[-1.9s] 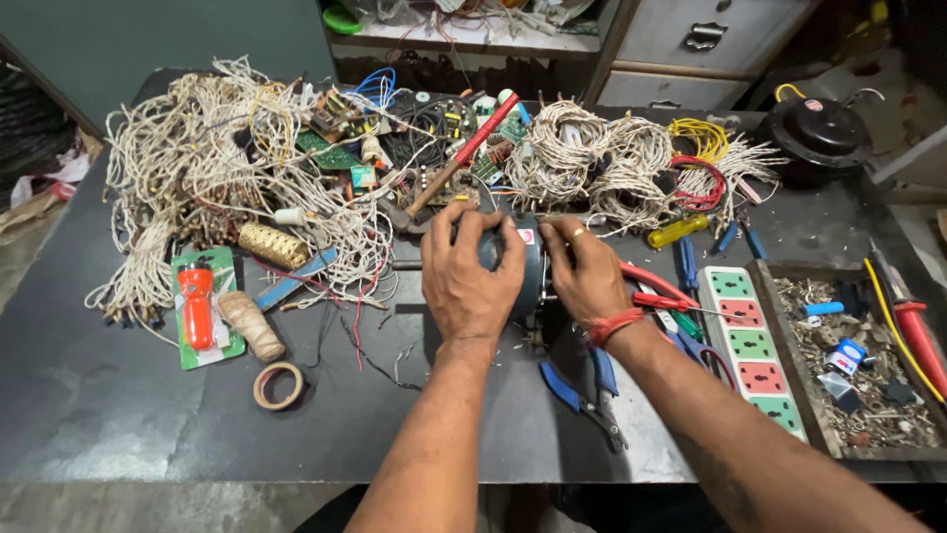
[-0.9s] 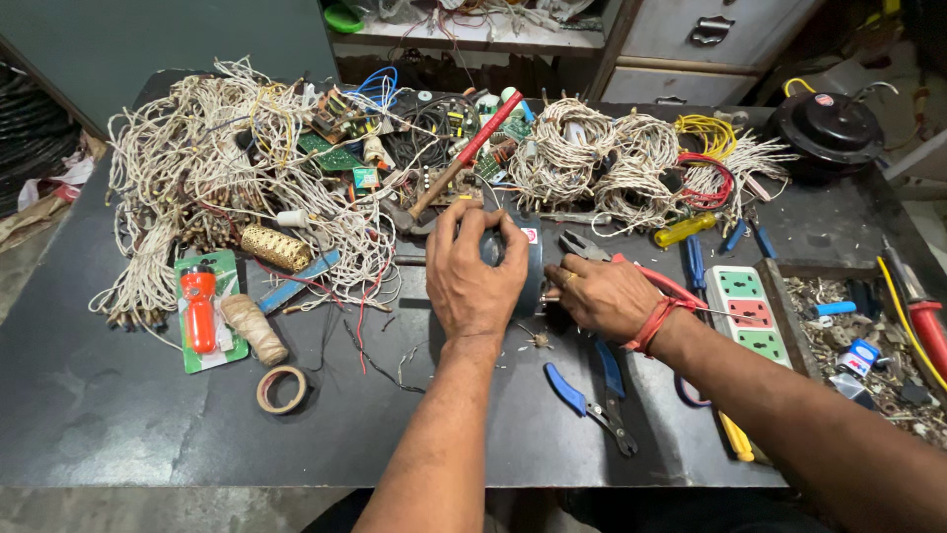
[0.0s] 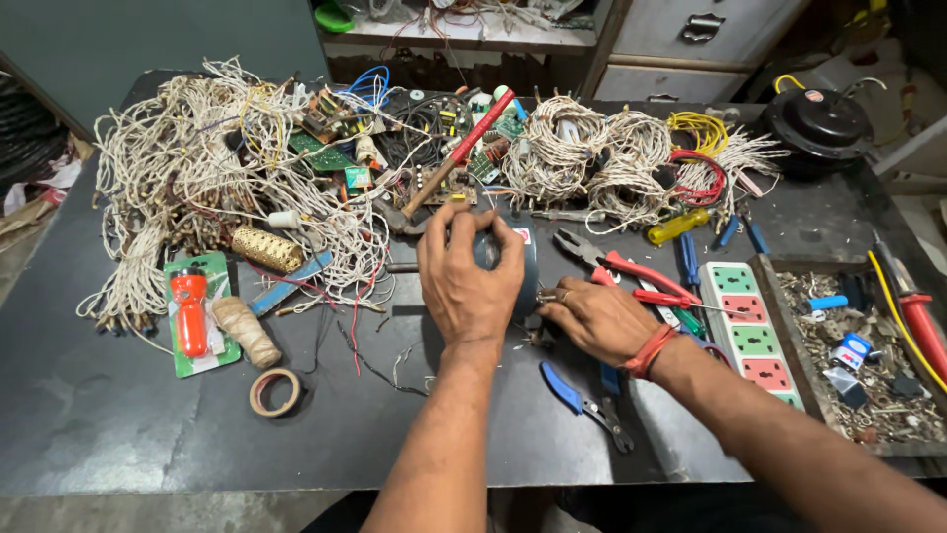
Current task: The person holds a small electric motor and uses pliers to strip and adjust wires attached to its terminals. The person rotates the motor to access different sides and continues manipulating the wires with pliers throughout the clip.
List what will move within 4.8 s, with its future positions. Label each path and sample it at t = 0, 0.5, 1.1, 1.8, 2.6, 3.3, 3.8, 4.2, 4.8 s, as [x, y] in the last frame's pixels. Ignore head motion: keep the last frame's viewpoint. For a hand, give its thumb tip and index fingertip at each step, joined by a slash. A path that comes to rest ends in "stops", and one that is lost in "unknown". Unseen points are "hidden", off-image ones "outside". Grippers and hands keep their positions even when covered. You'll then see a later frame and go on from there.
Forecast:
blue-grey electric motor: [502, 269] [498, 263] [498, 266] [497, 261] [491, 261] [492, 262] [505, 263] [511, 257] [524, 257]
small steel spanner: [543, 298] [535, 303] [540, 299] [580, 330] [575, 294] [576, 296] [614, 269] [601, 256] hidden
left hand: [498, 223]/[484, 216] [494, 214]/[481, 213] [495, 219]/[482, 210] [493, 218]/[479, 210] [405, 259]/[415, 249] [404, 257]/[408, 249] [483, 331]/[475, 359] [532, 336]/[508, 355] [541, 300]/[471, 238]
right hand: [551, 313]/[544, 308] [543, 310]/[567, 334] [542, 308]/[552, 375] [576, 343]/[575, 346] [544, 293]/[540, 294] [545, 296]/[538, 294] [570, 269]/[573, 248] [581, 249]/[577, 255] [578, 308]/[575, 312]

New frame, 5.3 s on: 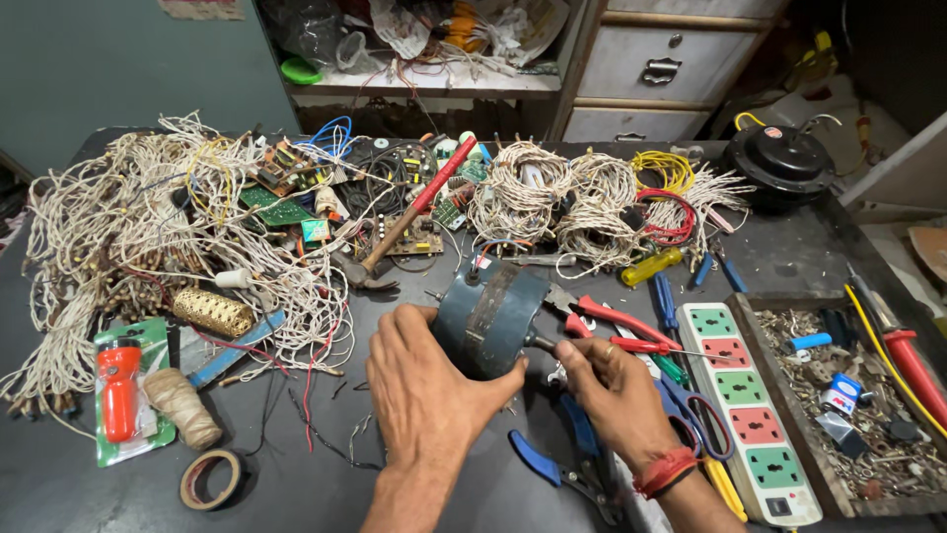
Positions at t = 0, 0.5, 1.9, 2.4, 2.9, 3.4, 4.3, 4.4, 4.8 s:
blue-grey electric motor: [490, 315] [489, 316] [479, 318] [460, 317] [456, 318] [455, 315] [465, 291] stops
left hand: [517, 358]/[429, 317] [516, 359]/[429, 316] [514, 363]/[434, 276] [427, 264]/[432, 263] [415, 258]/[437, 260] [415, 405]/[405, 403] [487, 240]/[426, 192] [486, 239]/[426, 196] [484, 238]/[432, 206]
right hand: [565, 356]/[558, 364] [569, 362]/[567, 362] [545, 328]/[546, 323] [520, 333]/[523, 321] [521, 332]/[523, 320] [527, 319]/[525, 318] [503, 337]/[522, 331] [508, 332]/[524, 324] [522, 317]/[526, 308]

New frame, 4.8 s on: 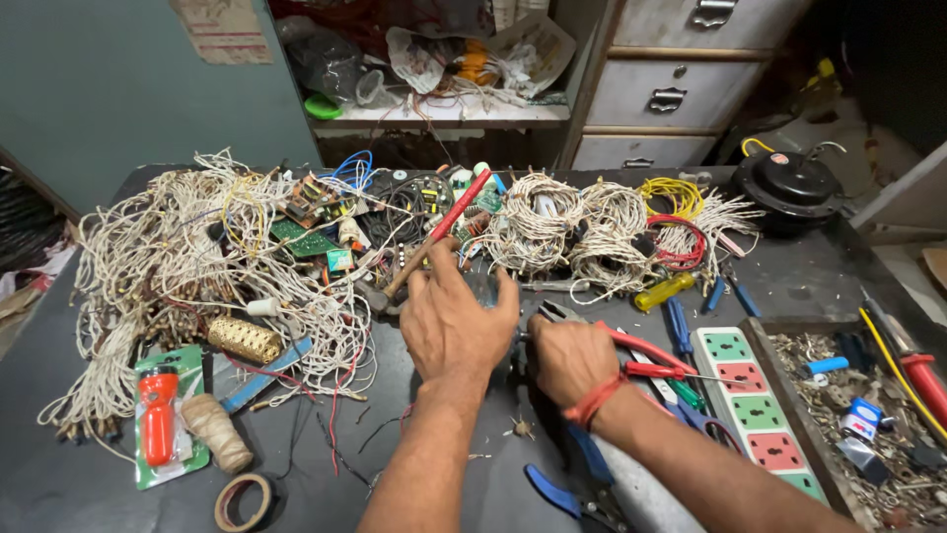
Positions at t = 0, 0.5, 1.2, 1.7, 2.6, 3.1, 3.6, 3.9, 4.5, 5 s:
red-handled pliers: [610, 336] [610, 336] [684, 355] [657, 355] [645, 386] [635, 414] stops
right hand: [536, 347]/[540, 337] [575, 339]/[590, 304] [658, 372]/[647, 382] [624, 386]/[634, 386] [552, 334]/[550, 324] [553, 340]/[548, 331] [542, 321]/[545, 333] [537, 312]/[547, 341] [546, 340]/[537, 328] [552, 342]/[545, 333]

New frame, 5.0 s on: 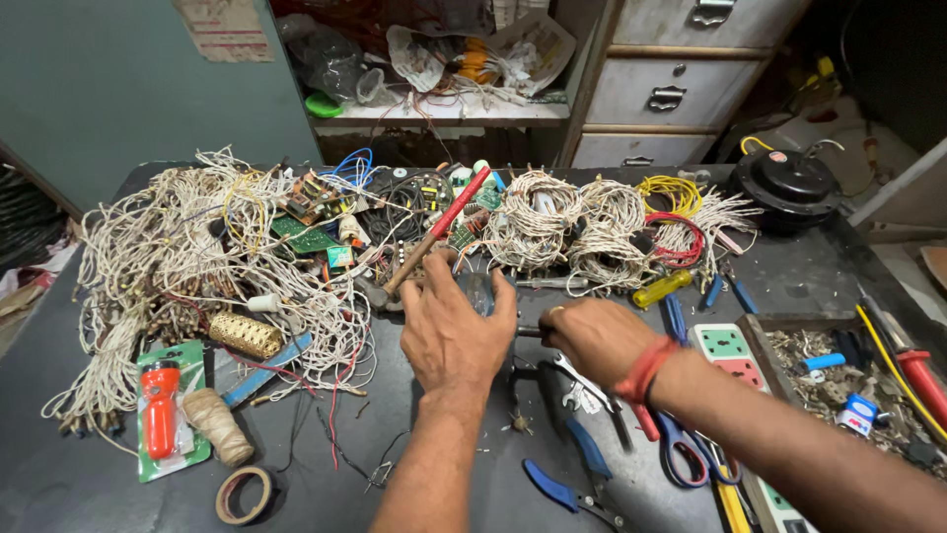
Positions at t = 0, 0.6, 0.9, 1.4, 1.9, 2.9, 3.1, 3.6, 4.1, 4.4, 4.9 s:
red-handled pliers: [642, 415] [642, 415] [642, 415] [642, 415] [642, 415] [622, 386] [681, 375] [633, 350] [602, 356] stops
right hand: [553, 339]/[546, 330] [555, 328]/[549, 319] [539, 331]/[537, 323] [546, 322]/[550, 334] [544, 327]/[547, 334] [598, 422]/[597, 411] [632, 405]/[635, 409] [634, 373]/[666, 342] [556, 333]/[554, 344] [559, 343]/[555, 348] [548, 345]/[531, 326]

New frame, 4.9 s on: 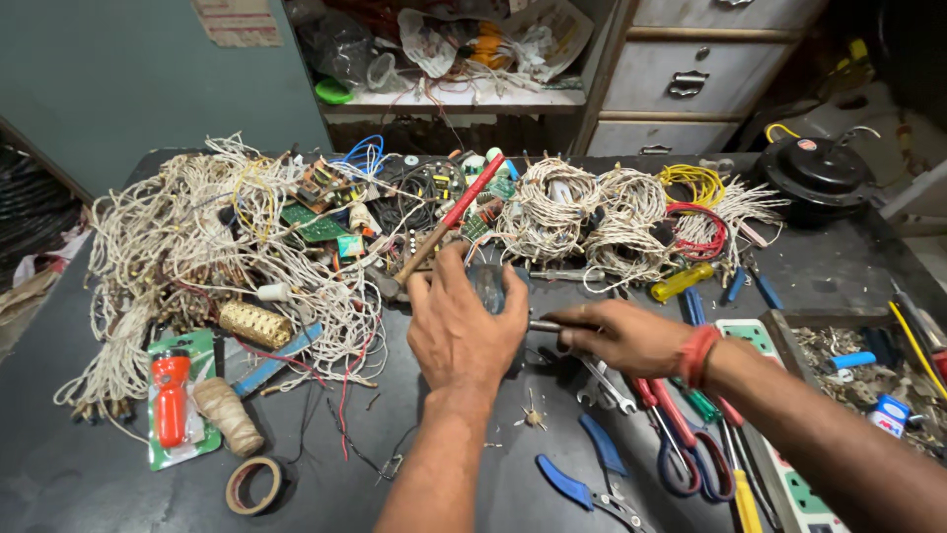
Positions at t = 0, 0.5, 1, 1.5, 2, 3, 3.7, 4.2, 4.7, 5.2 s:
blue-grey electric motor: [485, 303] [480, 302] [482, 301] [480, 304] [482, 299] [481, 298] [485, 306] [484, 308] [483, 310] [486, 329]
left hand: [505, 269]/[460, 248] [502, 265]/[455, 245] [503, 267]/[456, 246] [504, 270]/[458, 249] [503, 265]/[456, 246] [506, 267]/[457, 246] [504, 276]/[457, 256] [504, 281]/[461, 259] [508, 278]/[460, 257] [511, 332]/[453, 255]
right hand: [561, 337]/[543, 317] [559, 335]/[557, 318] [554, 319]/[564, 325] [539, 354]/[536, 323] [534, 349]/[543, 339] [533, 351]/[538, 338] [560, 338]/[558, 335] [559, 342]/[554, 345] [554, 346]/[564, 327] [639, 376]/[653, 350]

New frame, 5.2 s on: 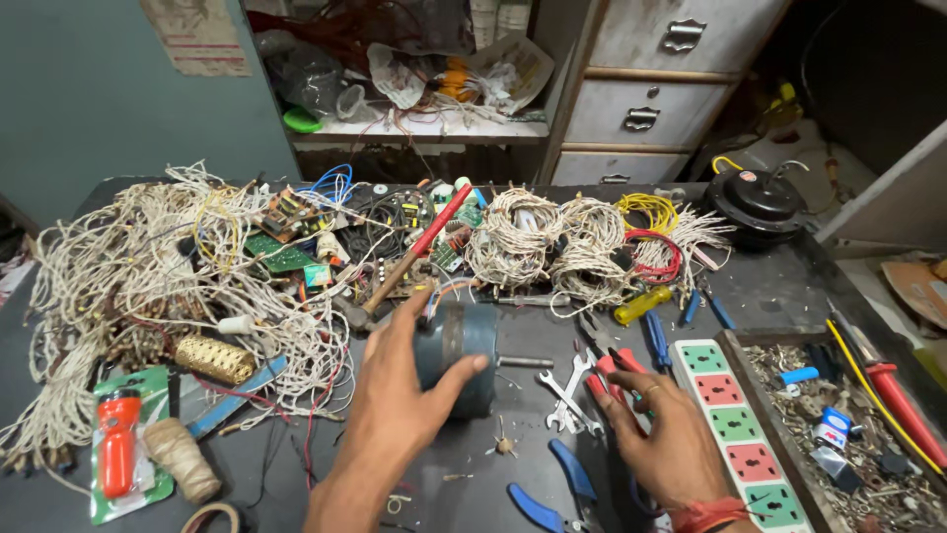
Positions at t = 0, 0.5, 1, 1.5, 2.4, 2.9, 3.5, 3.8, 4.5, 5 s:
small steel spanner: [570, 401] [570, 401] [570, 401] [570, 401] [561, 390] [567, 383] [556, 327] [549, 358] [517, 368] [524, 367]
left hand: [480, 359]/[422, 284] [472, 358]/[420, 299] [461, 360]/[412, 303] [460, 362]/[403, 303] [417, 366]/[400, 365] [460, 356]/[439, 375] [485, 391]/[400, 311] [483, 392]/[414, 304] [489, 384]/[418, 301] [495, 384]/[421, 299]
right hand: [606, 399]/[618, 374] [600, 390]/[615, 387] [627, 370]/[641, 370] [611, 385]/[637, 362] [577, 415]/[583, 392] [579, 409]/[586, 388] [562, 340]/[557, 328] [565, 364]/[556, 366] [528, 379]/[523, 389] [531, 374]/[529, 368]

